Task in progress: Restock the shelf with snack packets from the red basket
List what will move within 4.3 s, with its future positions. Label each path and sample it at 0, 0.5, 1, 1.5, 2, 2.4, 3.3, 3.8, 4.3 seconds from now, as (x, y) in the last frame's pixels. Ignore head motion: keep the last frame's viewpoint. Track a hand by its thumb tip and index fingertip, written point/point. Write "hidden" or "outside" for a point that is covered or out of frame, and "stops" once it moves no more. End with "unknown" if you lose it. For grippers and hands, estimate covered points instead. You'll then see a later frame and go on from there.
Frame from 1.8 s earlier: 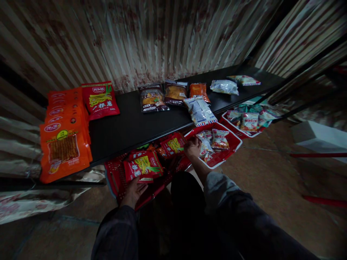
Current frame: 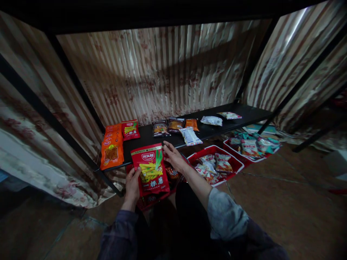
red snack packet with yellow sticks picture: (150, 170) (152, 172) (150, 170) (150, 172) (148, 170) (144, 168) (138, 161) (142, 152) (138, 150)
left hand: (141, 167)/(141, 166) (142, 168)/(141, 166) (136, 162)/(138, 163) (133, 163)/(136, 166) (135, 167)/(137, 168) (131, 165)/(132, 166) (128, 161)/(128, 163) (138, 169)/(138, 168) (134, 167)/(134, 166)
right hand: (164, 146)/(163, 143) (161, 155)/(159, 155) (159, 155)/(159, 154) (157, 153)/(158, 152) (155, 151)/(157, 151) (153, 156)/(154, 155) (154, 163)/(156, 161) (156, 157)/(159, 157) (152, 166)/(154, 156)

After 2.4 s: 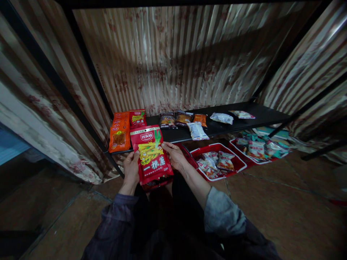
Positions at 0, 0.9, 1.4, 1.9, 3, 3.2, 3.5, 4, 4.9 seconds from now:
red snack packet with yellow sticks picture: (151, 155) (146, 148) (150, 140) (147, 138) (147, 135) (148, 139) (147, 139) (154, 157) (152, 158)
left hand: (140, 151)/(140, 152) (137, 147)/(136, 149) (146, 155)/(145, 155) (142, 153)/(142, 152) unknown
right hand: (161, 145)/(162, 144) (161, 151)/(163, 150) (163, 146)/(166, 147) (160, 154)/(162, 145) (158, 158)/(157, 146) (160, 164)/(152, 150) (154, 171)/(146, 159) (166, 135)/(164, 134) (160, 147)/(159, 145)

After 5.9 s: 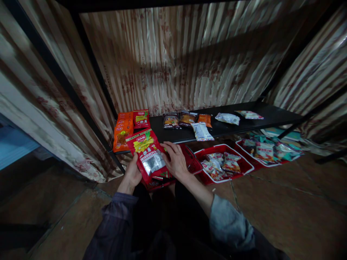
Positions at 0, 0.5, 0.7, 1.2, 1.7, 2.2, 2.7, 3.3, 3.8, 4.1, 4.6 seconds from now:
red snack packet with yellow sticks picture: (147, 152) (144, 148) (150, 149) (156, 144) (157, 143) (159, 144) (160, 143) (151, 151) (150, 147) (152, 152) (152, 141)
left hand: (137, 152)/(145, 152) (142, 151)/(145, 148) (149, 153)/(148, 147) (147, 156)/(146, 155) (149, 157)/(150, 157) (153, 159)/(152, 159) (153, 161)/(152, 161) (143, 157)/(144, 159) unknown
right hand: (163, 154)/(160, 146) (149, 171)/(150, 152) (152, 168)/(153, 150) (165, 156)/(164, 154) (164, 161)/(163, 151) (168, 164)/(166, 154) (170, 166)/(169, 156) (161, 169)/(160, 161) (160, 164)/(159, 158) (162, 163)/(161, 160) (160, 152)/(159, 149)

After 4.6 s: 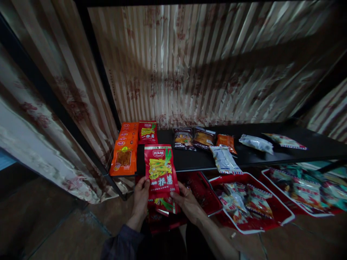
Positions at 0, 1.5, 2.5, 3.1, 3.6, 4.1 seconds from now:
red snack packet with yellow sticks picture: (160, 170) (150, 132) stops
left hand: (151, 178)/(150, 177) (141, 139)/(141, 135) (142, 141)/(143, 138) (148, 140)/(145, 134) (151, 140)/(145, 135) (152, 141)/(147, 134)
right hand: (172, 192)/(169, 183) (155, 145)/(155, 142) (153, 146)/(154, 142) (153, 146)/(154, 145) (154, 145)/(157, 140) (157, 148)/(157, 140)

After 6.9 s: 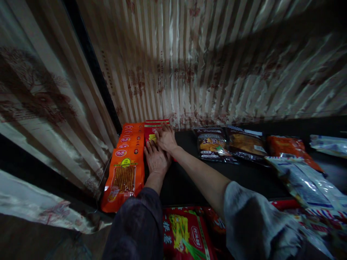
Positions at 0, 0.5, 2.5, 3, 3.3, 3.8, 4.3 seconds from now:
red snack packet with yellow sticks picture: (156, 138) (160, 138) (165, 155) stops
red snack packet with yellow sticks picture: (182, 233) (182, 233) (176, 228) (190, 225) (194, 244) (194, 238) (184, 247)
left hand: (166, 152)/(157, 142) (163, 149)/(158, 141) (179, 257)/(178, 259) unknown
right hand: (156, 132)/(156, 130) (170, 151)/(168, 143) unknown

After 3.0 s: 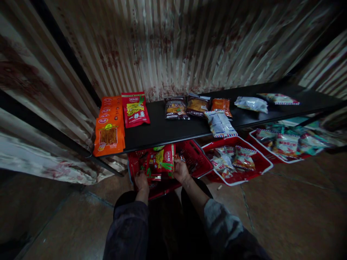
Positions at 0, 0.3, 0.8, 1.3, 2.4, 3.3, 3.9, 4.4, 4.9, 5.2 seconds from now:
red snack packet with yellow sticks picture: (160, 160) (161, 168) (161, 166) (153, 167) (166, 142) (154, 139) (155, 139) (158, 146) (155, 150) (155, 149)
right hand: (173, 161)/(169, 159) (172, 165)/(165, 164) (168, 163)/(162, 163) (166, 157)/(163, 154) (187, 149)/(187, 150) (186, 177)/(177, 154) (192, 175)/(183, 154) (189, 155)/(179, 149) (177, 149)/(177, 146) unknown

